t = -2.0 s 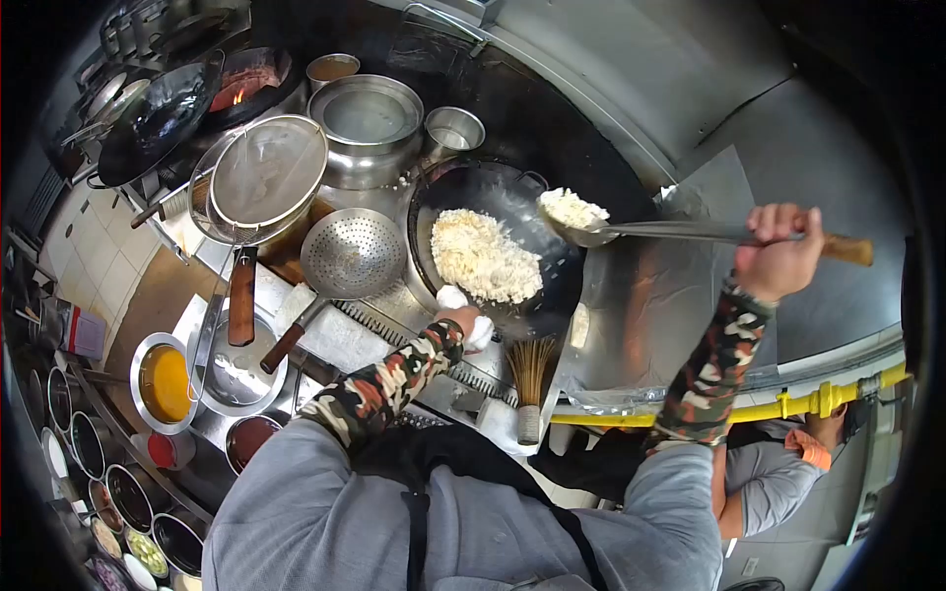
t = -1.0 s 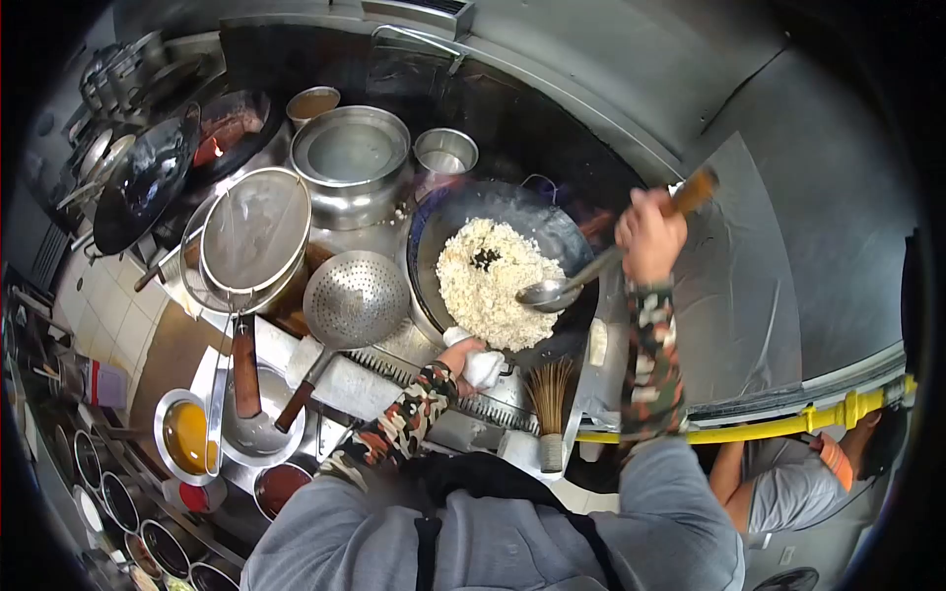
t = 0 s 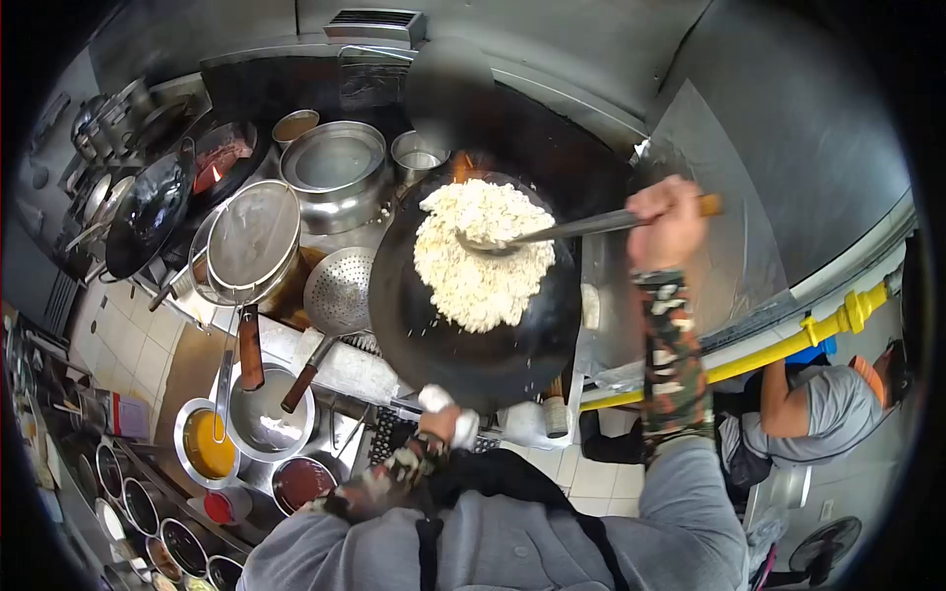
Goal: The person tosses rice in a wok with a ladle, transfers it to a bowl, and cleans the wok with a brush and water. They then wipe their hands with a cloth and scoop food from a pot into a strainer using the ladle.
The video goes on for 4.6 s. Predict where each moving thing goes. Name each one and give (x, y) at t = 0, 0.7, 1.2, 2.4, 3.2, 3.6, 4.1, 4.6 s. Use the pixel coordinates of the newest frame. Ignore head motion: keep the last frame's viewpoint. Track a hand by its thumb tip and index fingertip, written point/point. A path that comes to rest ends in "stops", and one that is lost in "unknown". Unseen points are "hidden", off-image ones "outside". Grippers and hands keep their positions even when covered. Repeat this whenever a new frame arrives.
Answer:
black wok: (476, 293) (483, 262) (485, 258) (478, 246) (481, 277) (473, 287) (484, 265) (479, 267)
metal ladle with wooden handle: (584, 226) (549, 283) (551, 269) (518, 201) (578, 239) (607, 223) (566, 265) (562, 232)
white cloth: (452, 417) (469, 351) (454, 357) (469, 323) (484, 368) (451, 416) (467, 354) (453, 376)
fried rice: (482, 253) (470, 269) (474, 261) (480, 253) (467, 280) (477, 263) (470, 284) (474, 262)
left hand: (460, 412)/(456, 407) (478, 355)/(476, 346) (466, 368)/(462, 365) (477, 321)/(477, 320) (487, 358)/(489, 362) (457, 413)/(453, 413) (475, 355)/(469, 350) (467, 375)/(464, 366)
right hand: (680, 177)/(670, 201) (612, 246)/(621, 253) (611, 236)/(615, 246) (538, 139)/(545, 152) (624, 142)/(632, 158) (675, 159)/(683, 183) (603, 214)/(610, 234) (609, 186)/(617, 205)

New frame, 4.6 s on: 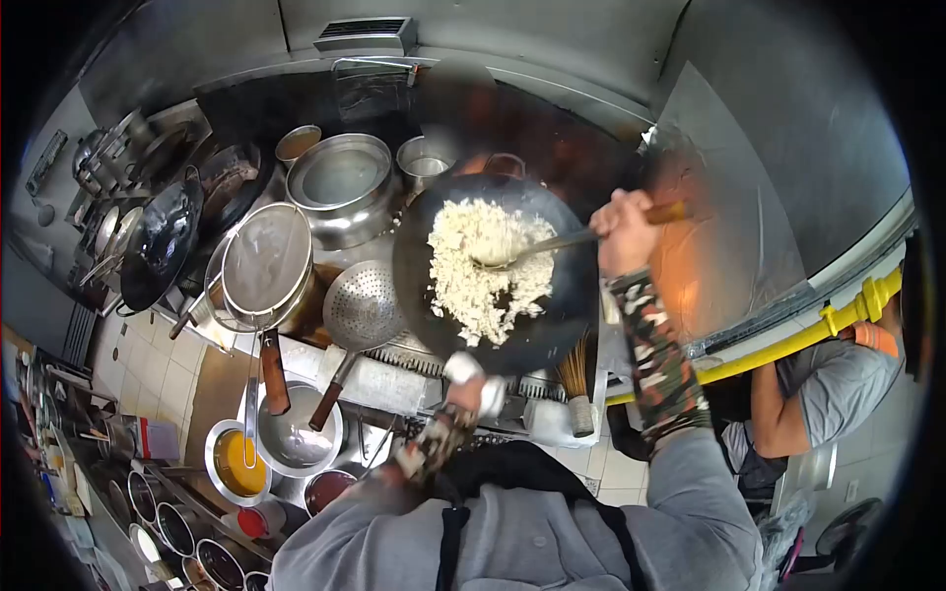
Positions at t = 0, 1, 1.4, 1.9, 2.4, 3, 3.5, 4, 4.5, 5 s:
black wok: (495, 272) (495, 265) (493, 247) (491, 248) (492, 246) (492, 299) (489, 269) (495, 270) (489, 288) (496, 262)
metal ladle with wooden handle: (573, 239) (630, 171) (545, 207) (523, 203) (543, 208) (617, 231) (550, 286) (552, 263) (589, 270) (570, 277)
white cloth: (476, 383) (474, 350) (475, 329) (481, 327) (488, 331) (477, 422) (480, 358) (470, 370) (466, 406) (484, 358)
fried rice: (489, 266) (483, 264) (472, 259) (481, 257) (484, 248) (499, 264) (471, 289) (481, 266) (479, 282) (490, 292)
left hand: (490, 380)/(486, 372) (484, 352)/(484, 350) (471, 304)/(486, 311) (490, 315)/(495, 322) (505, 318)/(506, 321) (482, 415)/(484, 406) (473, 361)/(475, 357) (484, 378)/(481, 367) (478, 400)/(478, 388) (494, 368)/(491, 357)
right hand: (619, 189)/(627, 208) (711, 81)/(713, 98) (561, 119)/(571, 133) (529, 141)/(536, 151) (573, 161)/(578, 172) (662, 158)/(670, 180) (590, 235)/(596, 255) (596, 217)/(599, 238) (648, 203)/(656, 224) (606, 226)/(619, 243)

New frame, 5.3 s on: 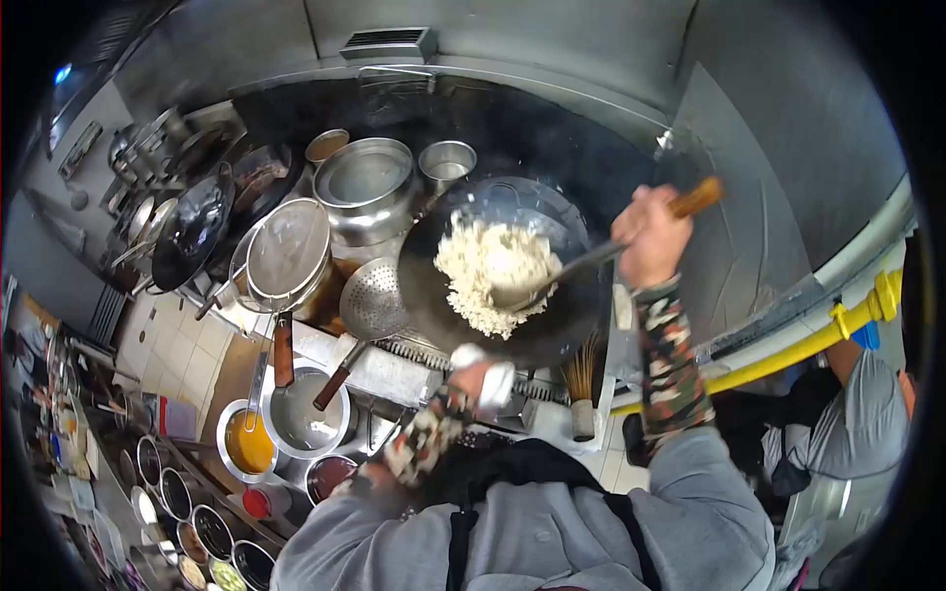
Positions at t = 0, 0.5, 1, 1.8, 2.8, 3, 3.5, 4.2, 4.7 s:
black wok: (500, 273) (509, 260) (499, 282) (490, 287) (499, 246) (503, 251) (502, 253) (502, 248) (504, 243)
metal ladle with wooden handle: (599, 254) (569, 244) (579, 217) (580, 221) (536, 187) (537, 182) (546, 218) (538, 198) (543, 289)
white cloth: (486, 375) (488, 351) (458, 399) (446, 406) (481, 325) (488, 329) (489, 332) (484, 331) (482, 328)
fried rice: (495, 272) (502, 260) (493, 250) (480, 262) (475, 244) (484, 246) (482, 244) (479, 229) (491, 236)
left hand: (490, 394)/(495, 378) (497, 357)/(494, 347) (477, 394)/(477, 388) (469, 400)/(472, 388) (483, 313)/(493, 315) (489, 320)/(495, 325) (492, 325)/(501, 330) (488, 326)/(495, 333) (497, 326)/(492, 326)
right hand: (636, 186)/(647, 205) (597, 200)/(605, 216) (626, 162)/(635, 182) (632, 164)/(642, 183) (565, 130)/(573, 149) (538, 107)/(546, 115) (557, 171)/(566, 182) (549, 171)/(557, 178) (556, 318)/(554, 314)

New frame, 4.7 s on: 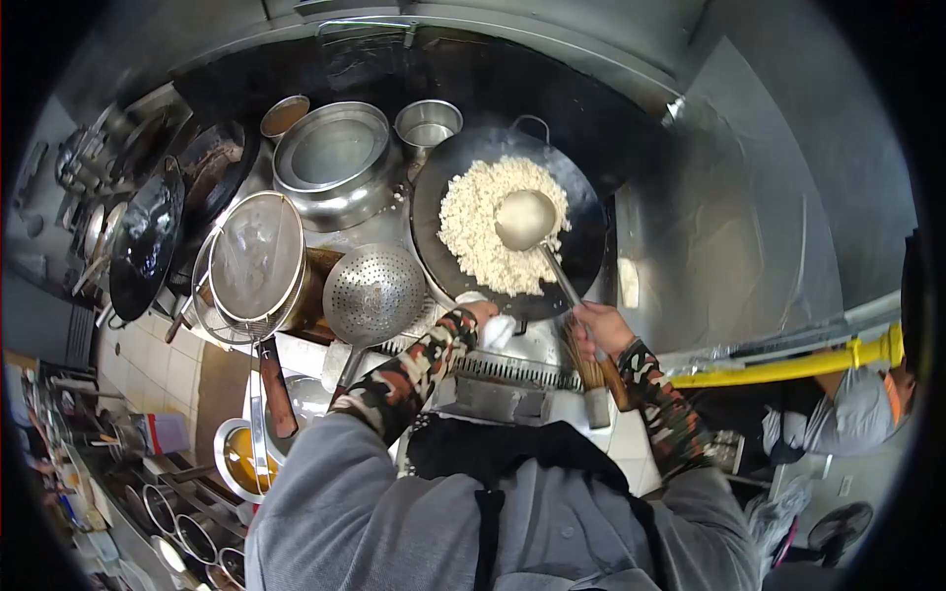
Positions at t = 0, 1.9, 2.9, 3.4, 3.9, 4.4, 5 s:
black wok: (508, 223) (524, 299) outside outside outside outside outside
metal ladle with wooden handle: (562, 284) (555, 413) outside outside outside outside outside
white cloth: (489, 321) (454, 399) outside outside outside (603, 580) (628, 583)
fried rice: (500, 223) (505, 319) outside outside outside outside outside
left hand: (507, 319)/(500, 317) (456, 391)/(460, 391) outside outside outside (587, 585)/(595, 583) (634, 587)/(628, 590)
right hand: (580, 319)/(573, 309) (565, 433)/(564, 428) outside outside outside outside outside

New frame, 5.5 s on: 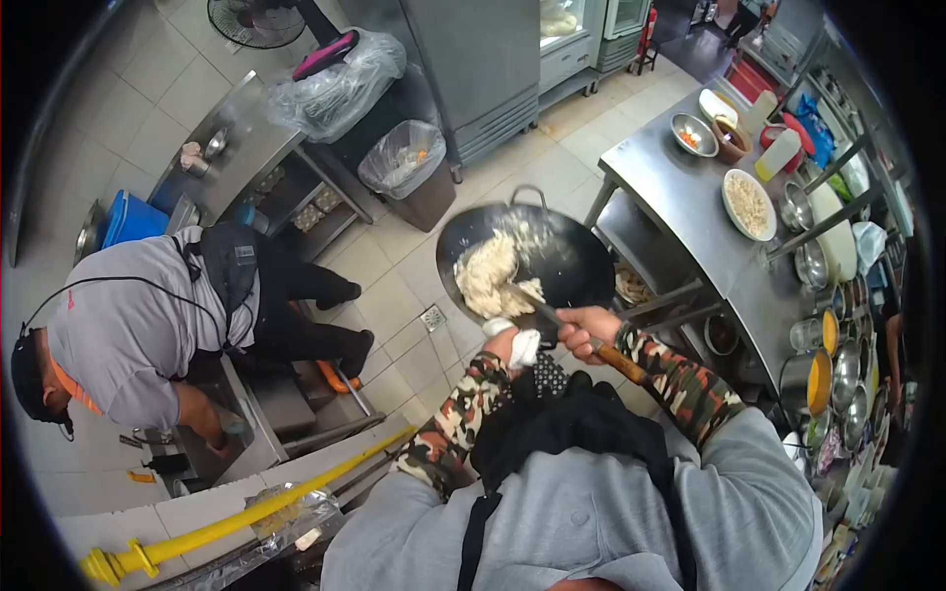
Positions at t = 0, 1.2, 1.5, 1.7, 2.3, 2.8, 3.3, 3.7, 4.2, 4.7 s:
black wok: (525, 270) (612, 273) (552, 309) (540, 313) (565, 302) (546, 274) (530, 275) (553, 313) (606, 232) (555, 281)
metal ladle with wooden handle: (559, 318) (781, 262) (776, 260) (787, 249) (777, 261) (741, 264) (620, 283) (608, 343) (791, 296) (801, 262)
white cloth: (514, 341) (556, 386) (517, 406) (511, 407) (529, 389) (514, 361) (539, 389) (533, 380) (549, 340) (514, 376)
fried rice: (492, 276) (609, 245) (546, 286) (536, 298) (565, 285) (541, 277) (515, 234) (534, 296) (761, 177) (773, 198)
left hand: (516, 324)/(528, 327) (557, 370)/(572, 376) (516, 384)/(529, 395) (509, 384)/(522, 395) (531, 368)/(541, 375) (519, 336)/(528, 341) (531, 350)/(537, 350) (535, 361)/(542, 369) (553, 328)/(563, 336) (524, 375)/(525, 370)
right hand: (559, 309)/(570, 326) (778, 281)/(784, 266) (772, 280)/(783, 262) (777, 286)/(790, 268) (768, 297)/(782, 277) (757, 303)/(744, 281) (624, 299)/(620, 279) (628, 347)/(627, 354) (807, 321)/(797, 314) (804, 276)/(798, 268)

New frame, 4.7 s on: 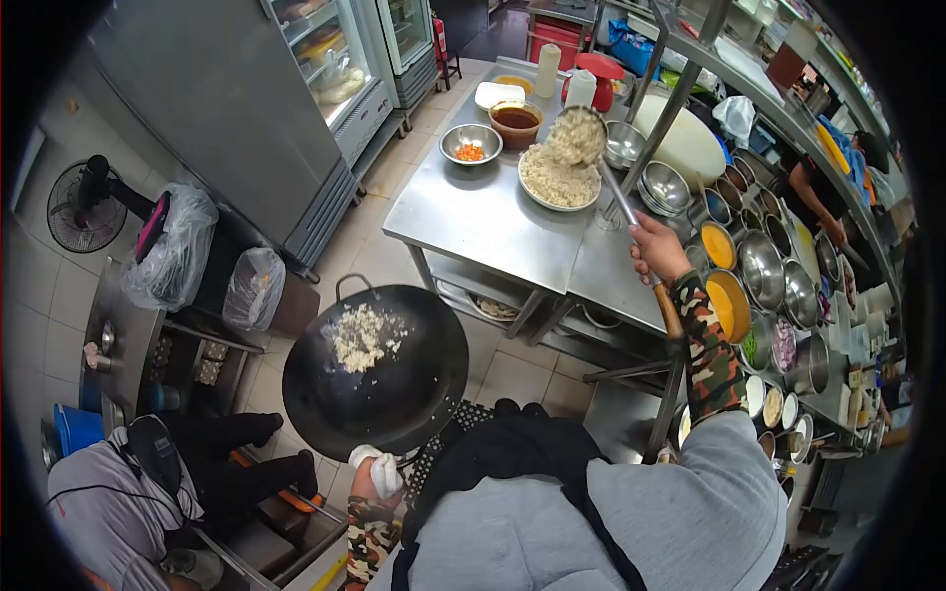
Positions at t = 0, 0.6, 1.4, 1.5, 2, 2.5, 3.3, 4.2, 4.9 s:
black wok: (375, 372) (373, 409) (353, 272) (358, 231) (426, 110) (443, 99) (460, 96) stops
metal ladle with wooden handle: (625, 211) (606, 204) (513, 244) (445, 195) (504, 103) (542, 112) (622, 182) (605, 152) (579, 151)
white cloth: (378, 468) (382, 489) (368, 404) (370, 366) (445, 228) (466, 202) (484, 183) stops
left hand: (386, 464)/(387, 459) (391, 481)/(389, 477) (367, 401)/(370, 398) (374, 361)/(374, 356) (447, 219)/(445, 215) (467, 191)/(474, 193) (486, 174)/(482, 173) stops
right hand: (633, 226)/(627, 219) (608, 253)/(620, 225) (537, 295)/(532, 254) (491, 248)/(476, 204) (558, 139)/(530, 108) (585, 153)/(571, 118) (670, 225)/(655, 194) (657, 198)/(638, 166) (626, 187)/(605, 159)

